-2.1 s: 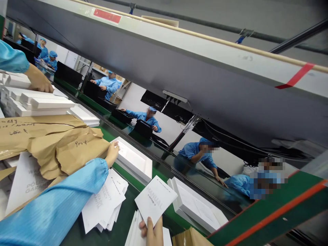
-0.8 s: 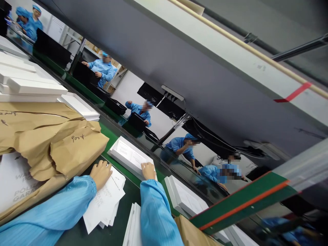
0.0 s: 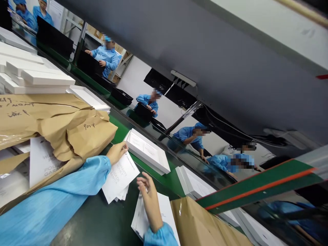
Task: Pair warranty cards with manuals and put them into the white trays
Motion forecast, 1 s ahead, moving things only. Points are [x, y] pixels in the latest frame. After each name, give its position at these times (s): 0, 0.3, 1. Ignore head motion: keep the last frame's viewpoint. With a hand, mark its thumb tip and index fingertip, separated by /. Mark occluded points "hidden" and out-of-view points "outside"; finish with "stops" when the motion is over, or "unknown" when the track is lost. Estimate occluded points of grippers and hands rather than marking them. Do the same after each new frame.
white warranty card: [119, 176] [134, 178] [142, 165]
white manual booklet: [161, 213] [161, 213] [159, 220]
left hand: [126, 150]/[127, 151] [135, 156]/[135, 154] [137, 164]/[137, 160]
right hand: [142, 181]/[143, 173] [140, 192]/[137, 184] outside

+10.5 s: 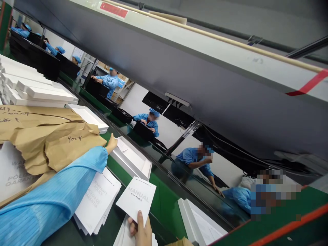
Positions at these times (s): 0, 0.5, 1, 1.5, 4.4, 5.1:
white manual booklet: [136, 200] [134, 199] [147, 168] [139, 162] hidden hidden
white warranty card: [96, 200] [96, 200] [96, 200] [96, 200] [117, 175] [119, 175]
white manual booklet: hidden hidden hidden hidden [152, 197] [141, 195]
left hand: [118, 139]/[117, 136] [121, 152]/[121, 153] [115, 159]/[117, 157] [102, 164]/[105, 165] [110, 171]/[109, 172] [111, 176]/[113, 172]
right hand: [139, 210]/[136, 211] [139, 209]/[137, 208] [150, 178]/[153, 177] [148, 167]/[146, 172] [155, 217]/[154, 210] [137, 211]/[133, 207]

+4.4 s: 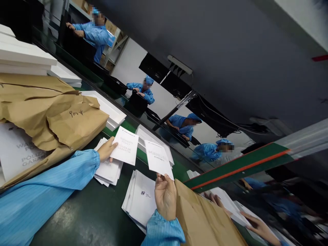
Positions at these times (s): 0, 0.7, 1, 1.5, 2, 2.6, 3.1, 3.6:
white manual booklet: [159, 159] [149, 158] [149, 158] [154, 156] [162, 159] [158, 157] [154, 158] [150, 159]
left hand: [120, 143]/[119, 144] [122, 147]/[122, 143] [123, 149]/[123, 145] [121, 149]/[122, 144] [121, 148]/[123, 141] [120, 148]/[122, 140] [121, 150]/[121, 143] [122, 150]/[122, 144]
right hand: [162, 172]/[161, 167] [147, 169]/[142, 166] [146, 169]/[146, 168] [146, 169]/[145, 167] [151, 170]/[151, 166] [148, 170]/[148, 166] unknown

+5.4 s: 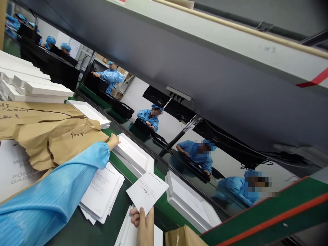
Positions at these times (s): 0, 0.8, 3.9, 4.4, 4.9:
white warranty card: [127, 149] [121, 146] hidden hidden hidden
white manual booklet: [147, 191] [141, 161] [150, 174] hidden hidden
white warranty card: [101, 190] [101, 190] [120, 176] [119, 173] [114, 175]
left hand: [123, 135]/[123, 134] [104, 155]/[108, 156] [116, 172]/[119, 170] [115, 166]/[119, 165] [118, 175]/[121, 172]
right hand: [144, 205]/[144, 199] [147, 162]/[149, 166] unknown

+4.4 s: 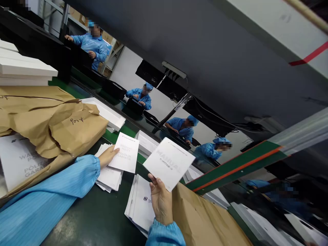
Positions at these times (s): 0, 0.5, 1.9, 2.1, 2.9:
white warranty card: [125, 152] [120, 154] hidden [121, 160] [126, 157]
white manual booklet: [169, 163] hidden [142, 160] [139, 162] [142, 161]
left hand: [122, 148]/[123, 146] [126, 155]/[127, 151] unknown

